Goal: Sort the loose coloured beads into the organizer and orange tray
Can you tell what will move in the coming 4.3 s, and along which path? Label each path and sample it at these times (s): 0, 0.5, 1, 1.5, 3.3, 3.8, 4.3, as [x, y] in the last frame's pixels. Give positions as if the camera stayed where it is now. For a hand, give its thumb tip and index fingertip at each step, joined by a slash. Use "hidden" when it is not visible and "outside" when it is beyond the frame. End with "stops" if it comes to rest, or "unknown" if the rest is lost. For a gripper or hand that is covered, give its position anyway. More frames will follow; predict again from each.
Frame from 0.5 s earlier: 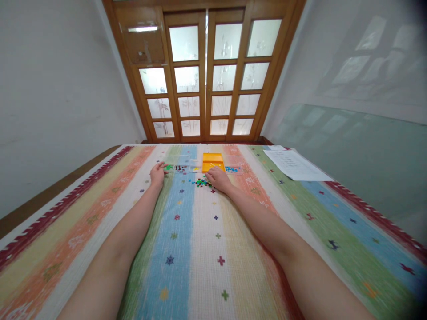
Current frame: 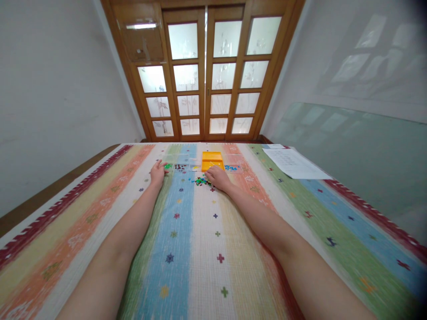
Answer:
left hand: [165, 167]/[162, 160] [171, 167]/[172, 162] [184, 174]/[187, 168] [189, 177]/[194, 175] [164, 168]/[164, 159] [163, 169]/[158, 159] [176, 168]/[177, 160]
right hand: [205, 173]/[207, 178] [195, 186]/[192, 185] [195, 184]/[192, 185] [222, 159]/[217, 158] [215, 164]/[213, 170] [214, 165]/[212, 171] [200, 180]/[200, 182]

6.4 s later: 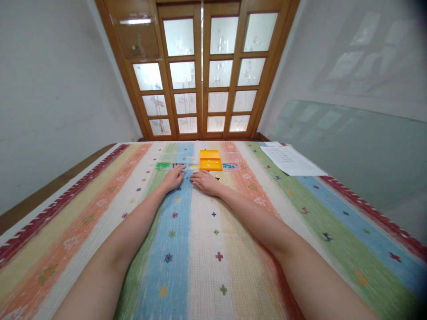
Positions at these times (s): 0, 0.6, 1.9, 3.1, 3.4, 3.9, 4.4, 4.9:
left hand: [184, 174]/[188, 167] [187, 176]/[192, 172] [193, 180]/[198, 178] [181, 169]/[186, 167] [176, 167]/[181, 165] [181, 170]/[186, 167] [185, 176]/[189, 176] [187, 179]/[188, 180]
right hand: [192, 183]/[188, 182] [229, 158]/[226, 163] [202, 170]/[201, 173] [194, 183]/[189, 181] [194, 183]/[190, 182] [194, 180]/[190, 178] [211, 163]/[208, 160] [205, 169]/[204, 172]

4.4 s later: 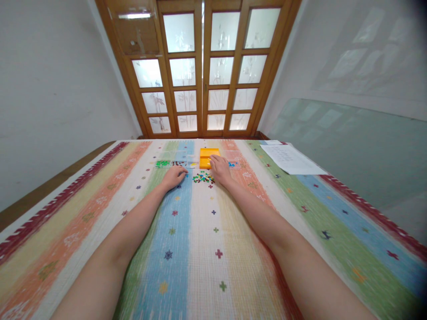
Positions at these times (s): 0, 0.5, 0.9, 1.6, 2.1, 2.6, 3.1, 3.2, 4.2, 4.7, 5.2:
small green bead: hidden hidden hidden [194, 178] [191, 174] [178, 164] [169, 161] [166, 161] hidden hidden hidden
left hand: [185, 174]/[188, 174] [187, 177]/[188, 178] [192, 181]/[196, 181] [192, 179]/[196, 181] [190, 176]/[192, 177] [177, 165]/[180, 163] [170, 162]/[170, 158] [168, 161]/[167, 157] [180, 170]/[184, 166] [185, 177]/[188, 176] [183, 176]/[183, 177]
right hand: [211, 161]/[208, 158] [205, 167]/[204, 170] [204, 168]/[204, 171] [203, 169]/[203, 172] [203, 169]/[203, 172] [196, 176]/[195, 177] [197, 177]/[195, 178] [197, 178]/[195, 178] [193, 182]/[189, 183] [197, 175]/[192, 174] [192, 170]/[188, 169]

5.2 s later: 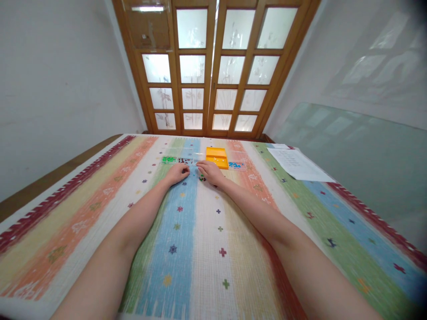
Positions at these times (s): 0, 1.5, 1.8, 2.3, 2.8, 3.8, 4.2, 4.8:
small blue bead: hidden [196, 173] [194, 173] [213, 158] [232, 162] hidden hidden hidden
left hand: [188, 173]/[189, 174] [190, 171]/[192, 173] [190, 171]/[191, 172] [192, 172]/[194, 174] [202, 179]/[206, 175] [200, 175]/[204, 175] stops
right hand: [198, 167]/[194, 166] [198, 176]/[194, 175] [195, 180]/[191, 179] [215, 160]/[210, 159] [238, 156]/[233, 159] [234, 157]/[229, 162] [232, 157]/[228, 163] [231, 157]/[227, 163]

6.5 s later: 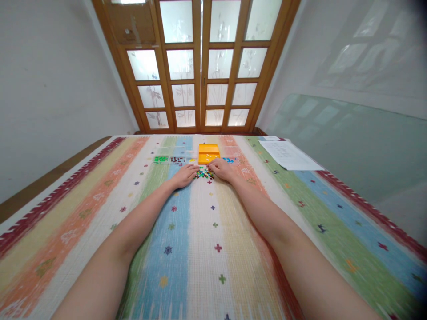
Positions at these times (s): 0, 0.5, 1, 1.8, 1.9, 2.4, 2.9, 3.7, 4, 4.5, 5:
left hand: [197, 174]/[202, 171] [194, 171]/[198, 170] [181, 163]/[184, 158] [186, 168]/[189, 169] [187, 170]/[188, 172] [189, 174]/[190, 175] stops
right hand: [209, 165]/[209, 171] [210, 166]/[210, 173] [209, 167]/[212, 174] [211, 160]/[209, 163] [213, 159]/[209, 160] [209, 163]/[207, 166] [205, 168]/[205, 173] [206, 167]/[208, 173] [204, 169]/[206, 174] stops

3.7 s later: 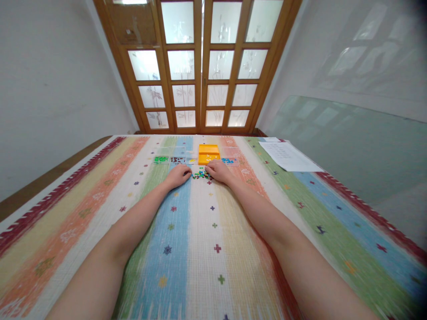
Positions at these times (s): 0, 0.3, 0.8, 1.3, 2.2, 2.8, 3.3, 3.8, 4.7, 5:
small yellow bead: hidden hidden hidden hidden hidden [202, 169] [208, 159] hidden hidden hidden
left hand: [191, 174]/[192, 176] [191, 174]/[192, 176] [191, 174]/[192, 176] [191, 174]/[192, 176] [191, 176]/[193, 176] [192, 176]/[193, 177] [192, 175]/[194, 176] [198, 178]/[201, 172] [190, 174]/[193, 174] [189, 174]/[191, 176]
right hand: [206, 167]/[208, 173] [204, 169]/[206, 175] [203, 170]/[204, 174] [203, 170]/[204, 174] [213, 157]/[210, 161] [203, 170]/[202, 173] [210, 159]/[206, 161] [208, 163]/[205, 166] [200, 170]/[198, 172] [209, 160]/[205, 160]

